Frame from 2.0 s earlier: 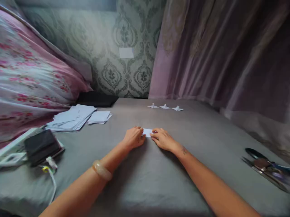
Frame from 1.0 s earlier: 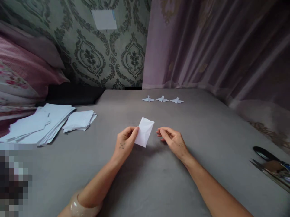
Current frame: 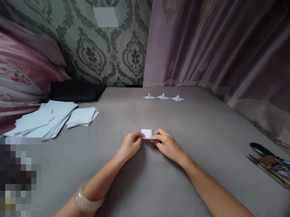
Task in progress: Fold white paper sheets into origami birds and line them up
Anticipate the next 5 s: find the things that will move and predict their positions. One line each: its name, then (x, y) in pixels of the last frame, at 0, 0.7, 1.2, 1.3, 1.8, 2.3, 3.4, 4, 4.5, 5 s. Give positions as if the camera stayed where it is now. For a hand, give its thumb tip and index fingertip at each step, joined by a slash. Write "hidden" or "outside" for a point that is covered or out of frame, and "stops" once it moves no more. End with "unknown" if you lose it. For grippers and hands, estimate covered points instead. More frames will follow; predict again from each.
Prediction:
left hand: (140, 139)/(145, 138) (143, 137)/(141, 141) (142, 139)/(144, 138) (143, 143)/(147, 140) (144, 142)/(144, 145) (143, 138)/(142, 138) (146, 143)/(146, 144) (143, 139)/(142, 142) (143, 138)/(141, 141) (142, 144)/(146, 145)
right hand: (153, 141)/(149, 140) (152, 137)/(154, 143) (152, 137)/(151, 137) (152, 138)/(148, 135) (153, 139)/(149, 137) (151, 139)/(150, 133) (156, 140)/(149, 136) (151, 136)/(152, 140) (151, 136)/(153, 139) (153, 137)/(150, 137)

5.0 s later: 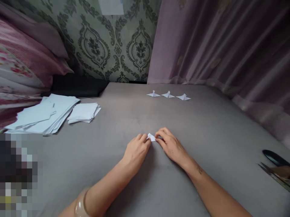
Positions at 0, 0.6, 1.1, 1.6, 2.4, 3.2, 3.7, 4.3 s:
white origami paper: (151, 138) (151, 139) (152, 139) (146, 130) (148, 135) (151, 139) (154, 139) (149, 136)
left hand: (145, 145)/(149, 146) (141, 143)/(144, 146) (150, 142)/(148, 143) (145, 131)/(146, 129) (147, 131)/(148, 133) (151, 134)/(151, 132) (160, 146)/(158, 134) (150, 134)/(153, 133)
right hand: (157, 138)/(154, 138) (166, 141)/(159, 144) (168, 136)/(163, 137) (154, 128)/(150, 130) (152, 138)/(151, 135) (153, 139)/(151, 135) (157, 132)/(157, 134) (157, 135)/(152, 129)

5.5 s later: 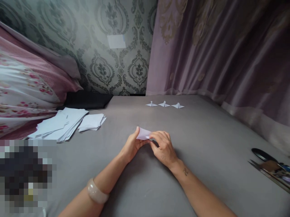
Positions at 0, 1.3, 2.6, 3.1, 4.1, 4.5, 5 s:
white origami paper: (144, 134) (143, 137) (147, 135) (147, 134) (149, 134) stops
left hand: (140, 127)/(149, 133) (135, 137)/(132, 125) (147, 140)/(146, 141) (147, 141)/(146, 137) (145, 139)/(145, 135) (148, 142)/(151, 143) (148, 146)/(155, 145)
right hand: (151, 140)/(149, 138) (153, 143)/(149, 143) (157, 141)/(157, 142) (155, 143)/(148, 143) (157, 147)/(148, 147) (159, 143)/(156, 141) (159, 141)/(158, 140)

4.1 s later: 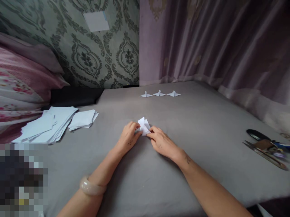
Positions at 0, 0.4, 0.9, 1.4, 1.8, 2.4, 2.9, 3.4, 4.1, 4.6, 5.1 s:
left hand: (141, 131)/(141, 128) (144, 134)/(147, 135) (144, 138)/(151, 136) (143, 139)/(154, 135) (138, 140)/(144, 142) (137, 138)/(143, 140) (137, 136)/(141, 138) (139, 134)/(140, 136) (144, 132)/(143, 133) (144, 132)/(145, 130) (134, 131)/(132, 126)
right hand: (153, 138)/(144, 139) (156, 134)/(152, 132) (155, 133)/(154, 132) (157, 132)/(155, 132) (143, 142)/(143, 138) (153, 130)/(152, 132) (144, 128)/(143, 127) (148, 134)/(144, 134) (152, 134)/(152, 135) (153, 138)/(147, 140) (152, 140)/(143, 137)

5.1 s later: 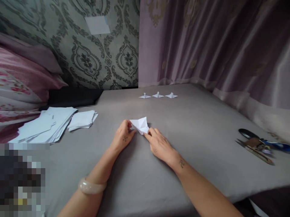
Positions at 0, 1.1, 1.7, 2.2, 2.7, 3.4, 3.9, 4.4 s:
white origami paper: (140, 125) (144, 127) (143, 127) (143, 127) (141, 124) (142, 131) (143, 131) (141, 130)
left hand: (134, 130)/(132, 125) (141, 136)/(148, 137) (139, 137)/(144, 138) (138, 137)/(143, 138) (137, 130)/(137, 120) (141, 138)/(141, 140) (141, 135)/(141, 136) (134, 135)/(133, 122)
right hand: (151, 139)/(143, 136) (159, 135)/(150, 136) (154, 140)/(145, 136) (154, 134)/(150, 132) (150, 130)/(148, 130) (152, 137)/(149, 139) (150, 136)/(151, 138) (152, 139)/(148, 142)

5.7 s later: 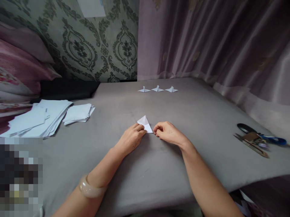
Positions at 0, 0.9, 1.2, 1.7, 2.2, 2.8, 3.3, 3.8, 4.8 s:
left hand: (144, 133)/(148, 134) (142, 134)/(149, 132) (136, 127)/(138, 119) (139, 128)/(144, 126) (144, 132)/(141, 135) (143, 129)/(142, 132) (138, 129)/(138, 118) (136, 127)/(135, 125) (141, 136)/(149, 133)
right hand: (158, 131)/(153, 133) (154, 125)/(151, 122) (146, 129)/(145, 127) (148, 127)/(145, 129) (151, 131)/(151, 133) (157, 128)/(153, 129) (153, 132)/(144, 132) (153, 134)/(143, 135) (163, 128)/(156, 130)

